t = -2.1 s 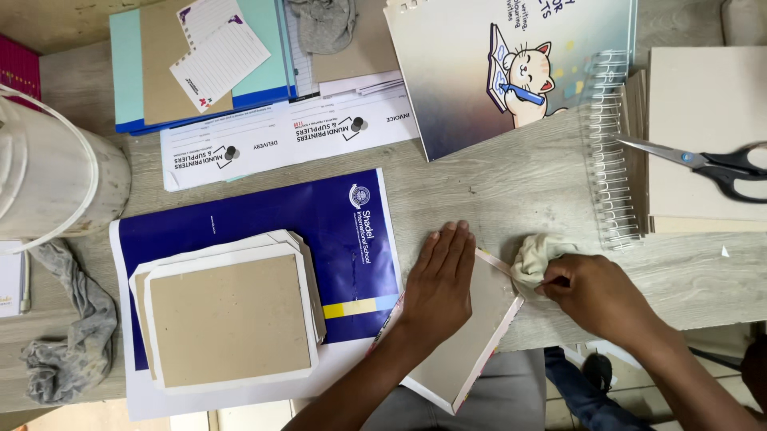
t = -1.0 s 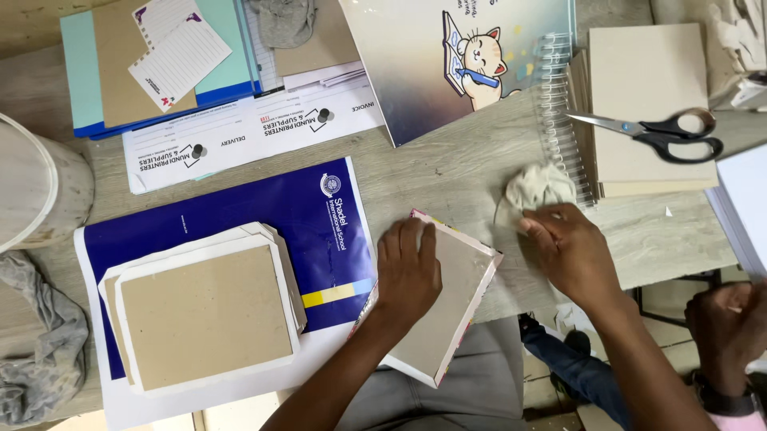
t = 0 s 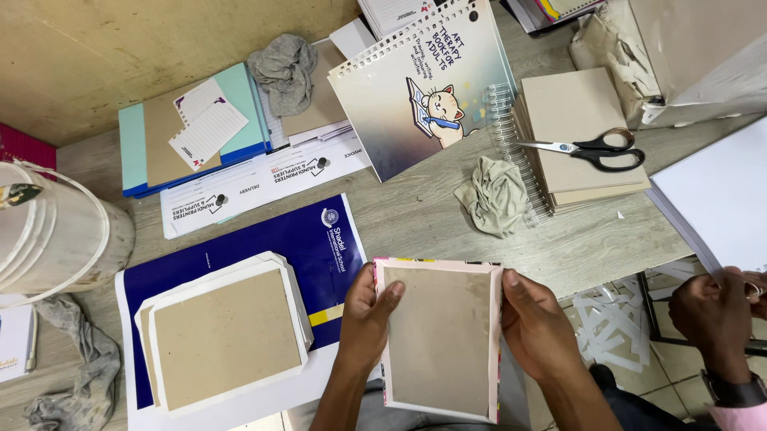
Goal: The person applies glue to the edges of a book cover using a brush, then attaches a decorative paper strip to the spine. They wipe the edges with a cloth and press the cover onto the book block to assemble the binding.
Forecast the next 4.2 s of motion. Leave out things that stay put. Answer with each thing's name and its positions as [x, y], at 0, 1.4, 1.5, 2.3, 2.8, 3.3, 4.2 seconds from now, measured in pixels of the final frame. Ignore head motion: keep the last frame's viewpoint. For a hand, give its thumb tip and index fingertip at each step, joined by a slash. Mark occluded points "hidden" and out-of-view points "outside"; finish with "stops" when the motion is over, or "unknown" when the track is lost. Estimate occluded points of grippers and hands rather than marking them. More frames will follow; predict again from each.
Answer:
cover board with colourful folded edges: [439, 339] [415, 358] [415, 359] [413, 377] [419, 375] [415, 367] [400, 340]
left hand: [400, 283]/[401, 268] [364, 342]/[360, 326] [367, 348]/[362, 335] [341, 363]/[376, 342] [340, 368]/[372, 327] [336, 347]/[366, 308] [285, 324]/[307, 282]
right hand: [510, 277]/[481, 291] [479, 336]/[435, 317] [468, 331]/[440, 331] [493, 323]/[435, 323] [480, 312]/[494, 350] [464, 298]/[458, 319] [479, 295]/[443, 313]

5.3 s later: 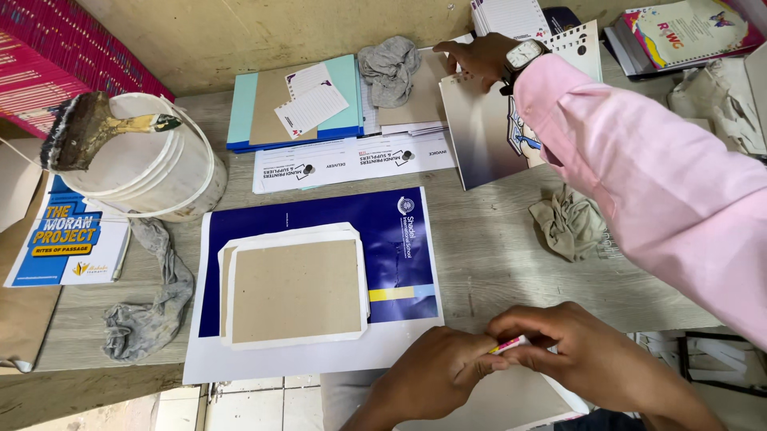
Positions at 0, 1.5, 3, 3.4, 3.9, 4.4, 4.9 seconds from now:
cover board with colourful folded edges: [503, 393] [446, 331] [510, 375] [484, 347] [471, 352] [491, 315] [493, 315]
left hand: [504, 363]/[481, 370] [389, 266]/[376, 304] [476, 301]/[493, 309] [398, 290]/[438, 301] [443, 276]/[421, 290] [495, 262]/[479, 231] [504, 264]/[501, 240]
right hand: [505, 353]/[489, 352] [497, 330]/[493, 322] [507, 317]/[539, 343] [529, 278]/[536, 308] [520, 293]/[511, 290] [514, 274]/[531, 251] [510, 274]/[525, 247]

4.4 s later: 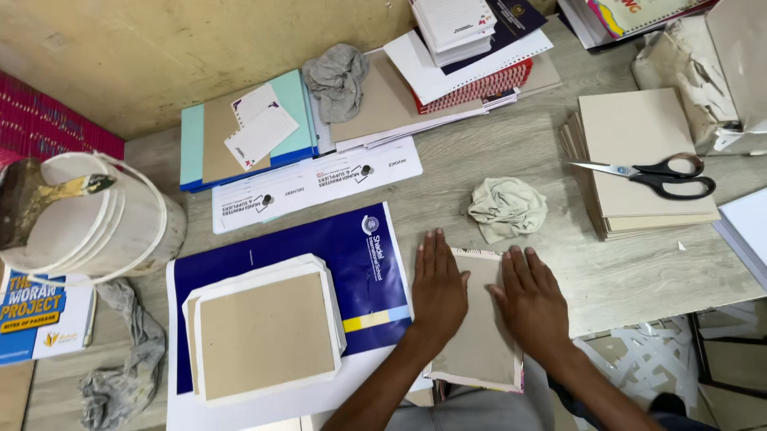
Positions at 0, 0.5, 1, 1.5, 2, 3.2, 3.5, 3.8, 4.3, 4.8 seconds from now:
cover board with colourful folded edges: [476, 321] [477, 321] [437, 320] [436, 324] [437, 321] [436, 319] [449, 314] [456, 331] [453, 199] [453, 199]
crumpled cream cloth: [507, 208] [507, 208] [505, 202] [497, 279] [520, 297] [574, 255] stops
left hand: [469, 271]/[448, 240] [476, 273]/[470, 248] [468, 299]/[476, 281] [452, 299]/[458, 294] [446, 309]/[457, 298] [387, 385]/[401, 414] [409, 385]/[427, 404] [417, 404]/outside [221, 400]/[244, 385] [77, 192]/[76, 169]
right hand: [489, 281]/[504, 254] [483, 283]/[496, 253] [497, 236]/[493, 223] [493, 297]/[495, 298] [511, 320]/[516, 321] [546, 310]/[535, 325] [496, 334]/[483, 366] [498, 342]/[495, 377] [505, 246]/[490, 258] [514, 287]/[504, 290]

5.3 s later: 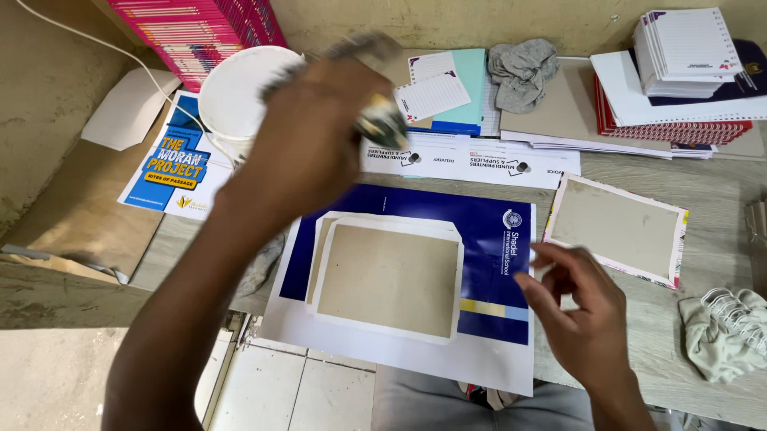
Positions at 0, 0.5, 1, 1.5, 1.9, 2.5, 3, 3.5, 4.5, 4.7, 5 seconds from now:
wide glue brush with wooden handle: [330, 90] [531, 289] [583, 298] [508, 256] [514, 275] [569, 373] [387, 216] [441, 211] [451, 214] [334, 241] [290, 256]
cover board with white paper flaps: [389, 279] [389, 279] [392, 285] [396, 290] [396, 289] [397, 288] [398, 288] [399, 290] [400, 287] [407, 283] [409, 296]
left hand: [344, 131]/[383, 114] [443, 254]/[448, 200] [349, 274]/[321, 248] [433, 278]/[408, 236] [431, 278]/[405, 233] [433, 278]/[402, 232] [438, 303]/[409, 263] [435, 301]/[407, 263] [446, 349]/[413, 270] [438, 361]/[424, 277] [428, 345]/[420, 278]
right hand: [521, 284]/[534, 249] [522, 305]/[536, 315] [581, 299]/[591, 328] [496, 264]/[506, 286] [500, 288]/[513, 305] [550, 380]/[557, 377] [404, 228]/[410, 231] [443, 222]/[470, 231] [462, 223]/[485, 237] [363, 237]/[354, 238] [314, 251]/[322, 248]

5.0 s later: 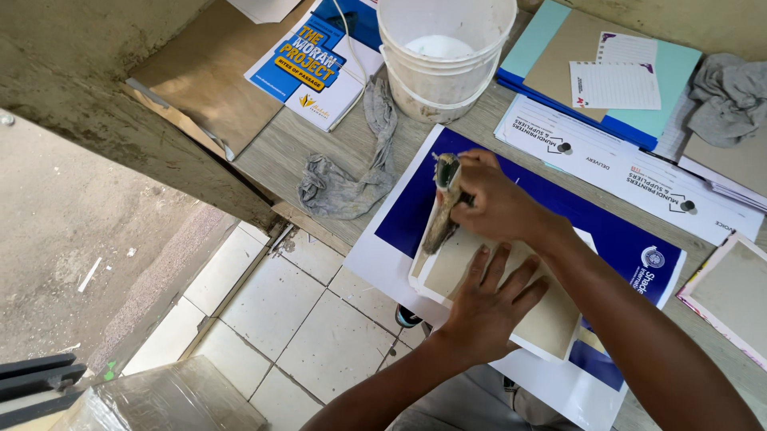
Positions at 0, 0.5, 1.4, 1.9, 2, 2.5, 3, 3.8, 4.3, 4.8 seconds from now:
wide glue brush with wooden handle: [445, 206] [463, 185] [717, 284] [497, 328] [453, 352] [460, 354] [602, 296] [712, 253] [497, 10] [429, 2]
cover board with white paper flaps: [503, 287] [508, 283] [495, 267] [496, 265] [495, 264] [495, 262] [492, 263] [495, 264] [496, 267] [480, 266]
left hand: [513, 345]/[545, 280] [515, 348]/[545, 281] [572, 310]/[517, 237] [499, 276]/[511, 224] [500, 276]/[510, 224] [499, 276]/[510, 224] [499, 277]/[511, 226] [500, 277]/[513, 225] [504, 281]/[513, 230] [508, 273]/[518, 223]
right hand: [449, 207]/[463, 209] [464, 192]/[457, 191] outside [515, 348]/[503, 319] [486, 359]/[465, 335] [480, 376]/[464, 343] [595, 312]/[586, 294] [702, 260]/[701, 243] [509, 9]/[534, 13] [435, 1]/outside

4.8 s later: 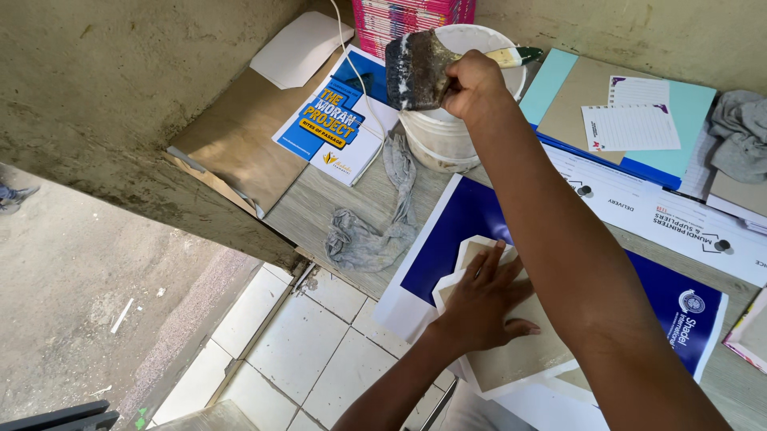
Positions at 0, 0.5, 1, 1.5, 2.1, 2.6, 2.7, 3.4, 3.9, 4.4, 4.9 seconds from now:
crumpled cream cloth: outside outside outside outside outside outside outside outside outside [695, 362] [751, 427]
cover board with white paper flaps: [509, 321] [548, 333] [527, 325] [648, 424] outside outside outside outside outside outside outside
left hand: [540, 329]/[546, 275] [504, 320]/[504, 281] [469, 356]/[430, 330] outside/[570, 416] outside/[739, 428] outside/[758, 392] outside outside outside outside outside
right hand: [447, 68]/[446, 59] [658, 267]/[645, 269] [619, 343]/[628, 328] outside outside outside outside outside outside [756, 414]/outside outside

